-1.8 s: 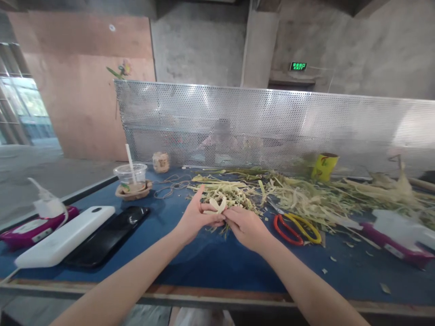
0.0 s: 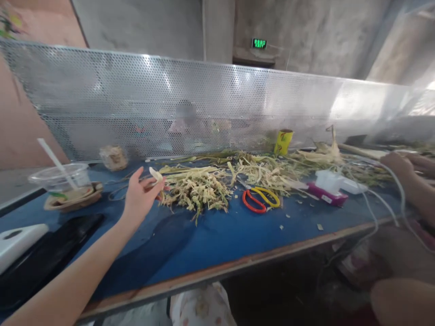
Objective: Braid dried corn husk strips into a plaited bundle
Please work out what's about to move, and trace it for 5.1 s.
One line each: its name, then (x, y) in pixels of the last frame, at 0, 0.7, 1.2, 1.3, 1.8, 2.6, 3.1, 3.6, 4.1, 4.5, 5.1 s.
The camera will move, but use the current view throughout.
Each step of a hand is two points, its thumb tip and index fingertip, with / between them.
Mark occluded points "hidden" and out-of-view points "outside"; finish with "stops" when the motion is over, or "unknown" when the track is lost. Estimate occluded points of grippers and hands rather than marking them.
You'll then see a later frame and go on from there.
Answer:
pale folded corn husk strip: (158, 178) (174, 189) (182, 198) (183, 199) (182, 206) (175, 228) (176, 233) (175, 225) (176, 225) (174, 229) (174, 231)
frayed yellow-green corn husk strip: (232, 172) (232, 172) (232, 172) (232, 172) (233, 163) (214, 173) (208, 180) (205, 184) (207, 183) (204, 186) (200, 188)
left hand: (168, 182)/(145, 166) (179, 194)/(167, 167) (183, 197)/(178, 173) (182, 198)/(179, 175) (179, 205)/(180, 177) (204, 187)/(193, 161) (210, 188)/(192, 163) (201, 181)/(189, 165) (201, 184)/(189, 164) (201, 187)/(194, 163) (201, 187)/(188, 162)

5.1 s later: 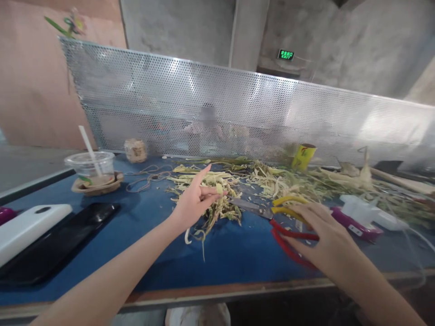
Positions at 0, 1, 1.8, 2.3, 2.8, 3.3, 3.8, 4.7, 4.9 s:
red and yellow scissors: (280, 222) (276, 233) (269, 232) (272, 235) (269, 211) (254, 210) stops
frayed yellow-green corn husk strip: (219, 194) (221, 194) (223, 198) (222, 195) (216, 190) (211, 184) (211, 198) (199, 211) (200, 210)
left hand: (220, 194)/(209, 165) (222, 194)/(212, 165) (223, 200)/(217, 166) (223, 197)/(214, 166) (220, 193)/(201, 163) (214, 186)/(191, 158) (214, 194)/(197, 169) (200, 199)/(193, 181) (201, 202)/(193, 177)
right hand: (289, 229)/(287, 210) (283, 242)/(284, 222) (276, 240)/(271, 220) (281, 243)/(275, 228) (269, 213)/(271, 211) (229, 233)/(228, 235) (214, 188)/(209, 191) (205, 201)/(191, 197) (203, 197)/(195, 195)

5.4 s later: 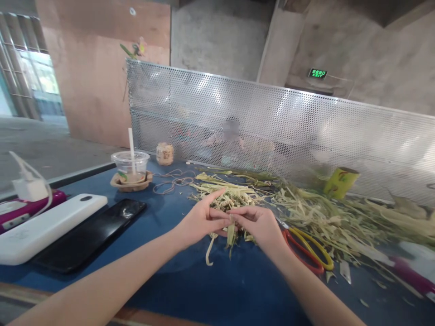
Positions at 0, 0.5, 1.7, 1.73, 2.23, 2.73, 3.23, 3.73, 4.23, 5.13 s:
left hand: (234, 221)/(223, 190) (230, 217)/(215, 186) (230, 220)/(213, 193) (230, 220)/(213, 192) (229, 218)/(217, 203) (225, 227)/(227, 213) (230, 225)/(216, 208) (229, 221)/(213, 212) (229, 222)/(216, 211) (228, 226)/(210, 207)
right hand: (230, 216)/(227, 214) (234, 218)/(228, 217) (232, 220)/(225, 219) (231, 220)/(225, 218) (235, 221)/(225, 221) (235, 231)/(221, 230) (233, 225)/(224, 225) (238, 222)/(228, 222) (238, 226)/(228, 225) (233, 229)/(224, 224)

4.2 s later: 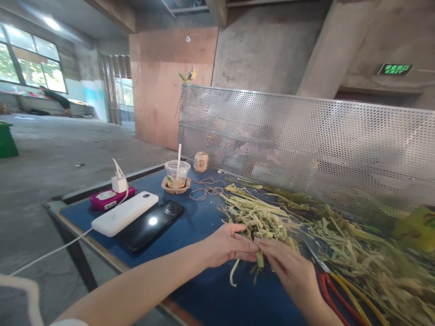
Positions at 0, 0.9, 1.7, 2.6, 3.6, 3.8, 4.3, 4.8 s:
frayed yellow-green corn husk strip: (260, 256) (257, 257) (259, 260) (255, 248) stops
left hand: (258, 246)/(244, 228) (257, 251)/(239, 222) (258, 247)/(236, 206) (258, 242)/(238, 201) (255, 246)/(244, 199) (255, 248)/(252, 203) (257, 245)/(246, 200) (251, 244)/(245, 199)
right hand: (268, 253)/(257, 249) (261, 254)/(252, 246) (259, 250)/(253, 243) (257, 243)/(250, 256) (258, 243)/(256, 260) (256, 245)/(256, 261) (255, 246)/(254, 257) (256, 248)/(254, 252)

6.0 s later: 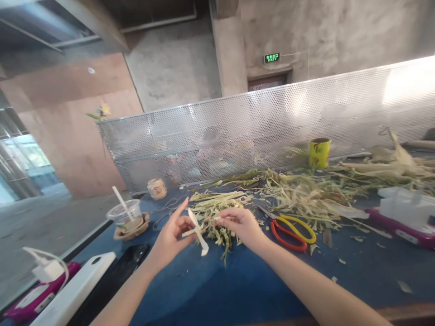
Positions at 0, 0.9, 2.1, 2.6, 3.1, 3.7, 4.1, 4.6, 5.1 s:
pale folded corn husk strip: (198, 232) (204, 232) (211, 226) (213, 228) (212, 238) (193, 230) (230, 252) (234, 254) (237, 253)
frayed yellow-green corn husk strip: (218, 220) (212, 229) hidden hidden hidden hidden hidden hidden hidden
left hand: (197, 230)/(187, 198) (208, 231)/(175, 200) (208, 233)/(190, 206) (211, 236)/(187, 213) (214, 241)/(195, 218) (197, 224)/(189, 199) (221, 264)/(231, 249) (224, 274)/(233, 256) (226, 279)/(234, 254)
right hand: (216, 221)/(215, 221) (213, 229)/(211, 230) (214, 231)/(209, 233) (214, 233)/(211, 236) (213, 238)/(223, 247) (271, 184)/(270, 180) (243, 210)/(238, 207) (240, 222)/(238, 226) (241, 219)/(241, 220)

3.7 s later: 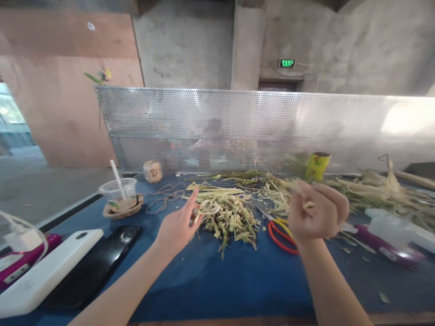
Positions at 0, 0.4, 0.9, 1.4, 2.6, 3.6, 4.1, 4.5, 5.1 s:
pale folded corn husk strip: (198, 218) (235, 246) (246, 251) (251, 250) hidden (220, 226) (219, 232) (218, 238) (216, 250)
left hand: (201, 213)/(199, 186) (221, 255)/(236, 242) (224, 265)/(236, 249) (226, 270)/(237, 248) unknown
right hand: (287, 186)/(285, 182) (245, 206)/(239, 203) (239, 217)/(236, 221) (240, 215)/(239, 216) unknown

